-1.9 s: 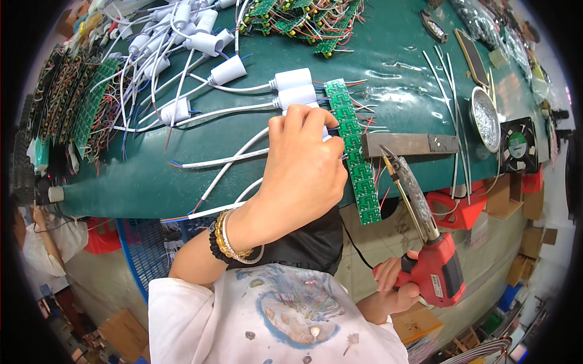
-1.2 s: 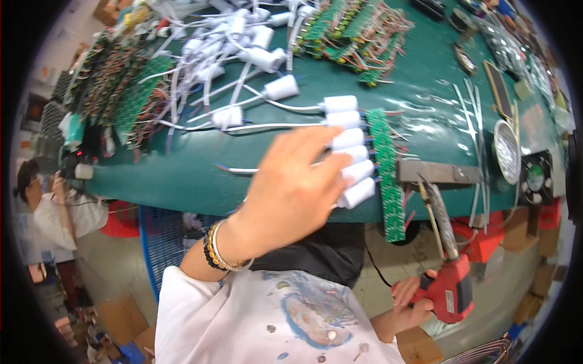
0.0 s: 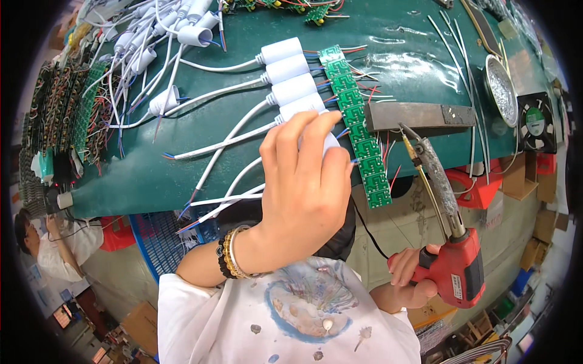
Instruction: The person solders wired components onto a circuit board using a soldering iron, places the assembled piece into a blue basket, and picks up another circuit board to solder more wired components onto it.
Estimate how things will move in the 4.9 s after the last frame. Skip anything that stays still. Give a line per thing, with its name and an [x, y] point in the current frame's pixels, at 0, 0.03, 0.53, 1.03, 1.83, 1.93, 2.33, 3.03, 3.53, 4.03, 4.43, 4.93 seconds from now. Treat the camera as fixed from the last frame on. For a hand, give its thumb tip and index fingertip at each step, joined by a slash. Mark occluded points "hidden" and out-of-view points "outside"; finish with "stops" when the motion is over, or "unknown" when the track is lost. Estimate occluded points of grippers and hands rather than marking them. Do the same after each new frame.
red soldering gun: [455, 264] [455, 264] [448, 276] [425, 272] [427, 274] [427, 276] [492, 285] [488, 248] [474, 266] [466, 279] [440, 273] [443, 271]
white wired lamp socket: hidden hidden hidden hidden hidden hidden hidden hidden [342, 165] [347, 141] [346, 145] [348, 146]
left hand: [338, 170]/[336, 161] [336, 166]/[338, 157] [337, 152]/[337, 140] [336, 149]/[331, 137] [337, 151]/[330, 138] [337, 150]/[331, 138] [332, 149]/[326, 138] [333, 151]/[334, 141] [336, 163]/[333, 146] [333, 149]/[335, 138] stops
right hand: [430, 301]/[430, 240] [430, 302]/[430, 241] [408, 313]/[410, 252] [382, 288]/[389, 285] [383, 289]/[385, 284] [384, 288]/[387, 284] [469, 278]/[479, 233] [469, 266]/[474, 217] [448, 293]/[456, 234] [440, 308]/[443, 248] [396, 293]/[398, 290] [402, 290]/[399, 284]

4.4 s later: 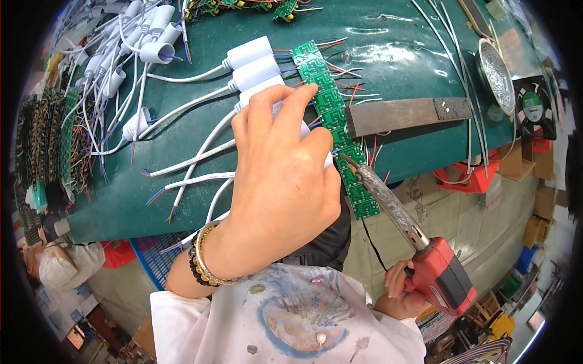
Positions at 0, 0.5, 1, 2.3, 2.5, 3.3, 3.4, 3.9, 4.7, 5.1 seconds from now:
red soldering gun: [440, 272] [443, 272] [450, 275] [457, 275] [455, 273] [448, 277] [444, 272] [432, 270] [448, 274] [456, 270]
white wired lamp socket: [326, 158] [330, 160] [329, 159] [326, 172] hidden hidden hidden hidden hidden hidden
right hand: [396, 294]/[397, 291] [401, 295]/[398, 287] [413, 313]/[417, 247] [427, 306]/[428, 245] [427, 305]/[424, 244] [413, 316]/[407, 261] [407, 300]/[402, 278] [390, 291]/[398, 290] [409, 312]/[414, 248] [427, 305]/[425, 241]

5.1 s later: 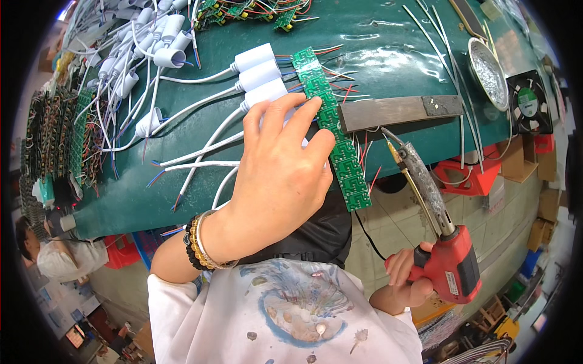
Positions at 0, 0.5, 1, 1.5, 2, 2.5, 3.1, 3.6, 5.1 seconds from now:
red soldering gun: [453, 262] [459, 249] [453, 249] [456, 264] [458, 275] [447, 279] [440, 274] [438, 271] [445, 277]
left hand: [313, 157]/[318, 150] [319, 165]/[315, 130] [179, 64]/[174, 47] [312, 206]/[311, 195] [320, 181]/[314, 178] [320, 175]/[316, 173] [322, 169]/[312, 178] [324, 169]/[313, 174] [321, 171]/[317, 170]
right hand: [425, 297]/[422, 235] [439, 277]/[433, 223] [429, 279]/[426, 224] [429, 299]/[427, 232] [431, 310]/[431, 245] [423, 313]/[416, 251] [406, 315]/[404, 260] [409, 309]/[406, 259] [416, 309]/[412, 253]

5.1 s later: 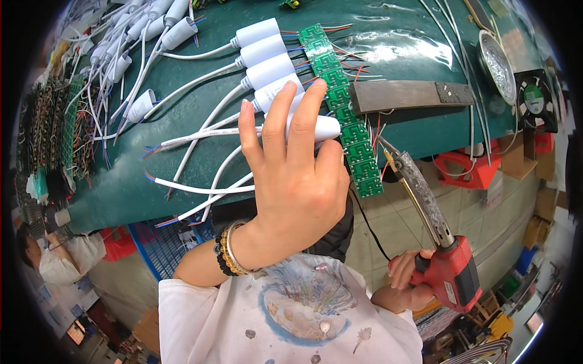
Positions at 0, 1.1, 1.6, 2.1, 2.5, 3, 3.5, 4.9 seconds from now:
red soldering gun: [453, 271] [459, 243] [459, 249] [458, 280] [444, 283] [430, 275] [439, 276] [445, 276]
white wired lamp socket: [179, 33] [176, 17] [240, 77] [326, 172] hidden hidden hidden hidden
left hand: [328, 156]/[324, 155] [191, 31]/[181, 16] [207, 123]/[195, 112] [333, 181]/[335, 173] [332, 172]/[337, 165] [330, 172]/[335, 167] [330, 171]/[335, 167] [335, 182]/[335, 179]
right hand: [423, 304]/[419, 246] [438, 270]/[435, 217] [432, 280]/[434, 222] [430, 312]/[433, 251] [436, 292]/[420, 262] [388, 289]/[392, 288] [406, 315]/[406, 266] [416, 309]/[414, 261]

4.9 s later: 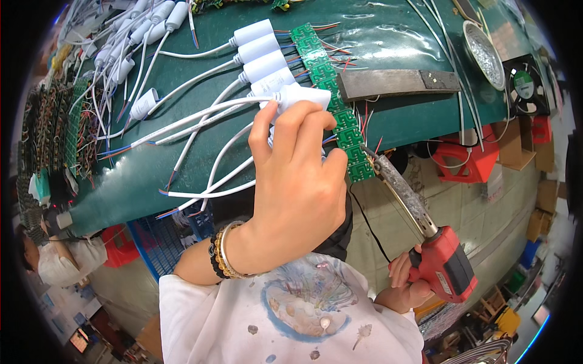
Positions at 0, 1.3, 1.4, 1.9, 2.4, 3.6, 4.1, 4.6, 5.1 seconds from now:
red soldering gun: [446, 262] [449, 258] [453, 254] [458, 244] [457, 226] [448, 249] [458, 278] [444, 276] [439, 277]
white wired lamp socket: [177, 15] [177, 15] [177, 15] [177, 15] [179, 15] [308, 205] hidden hidden hidden
left hand: [329, 169]/[329, 165] [329, 166]/[328, 159] [329, 164]/[328, 159] [338, 178]/[332, 163] [185, 22]/[171, 13] [322, 211]/[327, 199] [331, 184]/[334, 177] stops
right hand: [419, 296]/[413, 249] [421, 296]/[417, 235] [427, 290]/[422, 229] [437, 278]/[432, 220] [442, 252]/[434, 205] [414, 253]/[419, 219] [420, 301]/[411, 288] [402, 297]/[403, 292] [397, 293]/[402, 294]

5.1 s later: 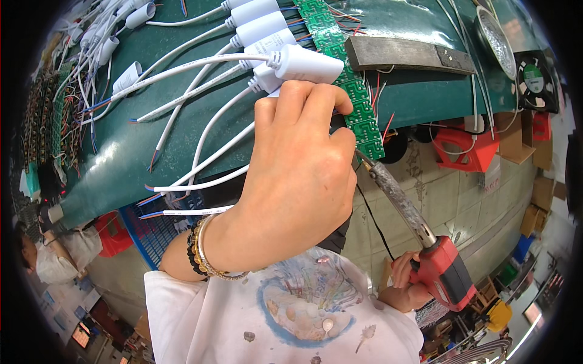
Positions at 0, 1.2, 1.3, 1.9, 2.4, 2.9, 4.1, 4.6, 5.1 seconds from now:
red soldering gun: [444, 269] [491, 230] [497, 214] [395, 63] [381, 54] [457, 47] [455, 30] [463, 37] [450, 44]
green circuit board strip: [349, 75] [349, 75] [349, 75] [349, 75] [349, 75] [349, 70] [147, 284] hidden hidden
flat gray metal bar: [412, 55] [412, 55] [412, 55] [412, 55] [412, 55] [424, 31] [425, 4] [432, 11] [414, 29]
white wired lamp socket: [310, 66] [310, 66] [310, 66] [310, 66] [310, 66] [286, 71] hidden hidden hidden
white wired lamp socket: hidden hidden hidden hidden [336, 168] [317, 182] hidden hidden hidden
left hand: [334, 160]/[337, 156] [335, 166]/[338, 157] [332, 167]/[336, 158] [333, 162]/[335, 156] [335, 182]/[344, 133] [267, 161]/[259, 85] [165, 301]/[157, 300] [149, 282]/[148, 282] unknown
right hand: [399, 285]/[405, 286] [444, 218]/[474, 182] [444, 183]/[474, 155] [425, 81]/[422, 28] [420, 78]/[411, 23] [437, 61]/[472, 33] [439, 21]/[458, 15] [442, 27]/[466, 24] [433, 50]/[464, 32]

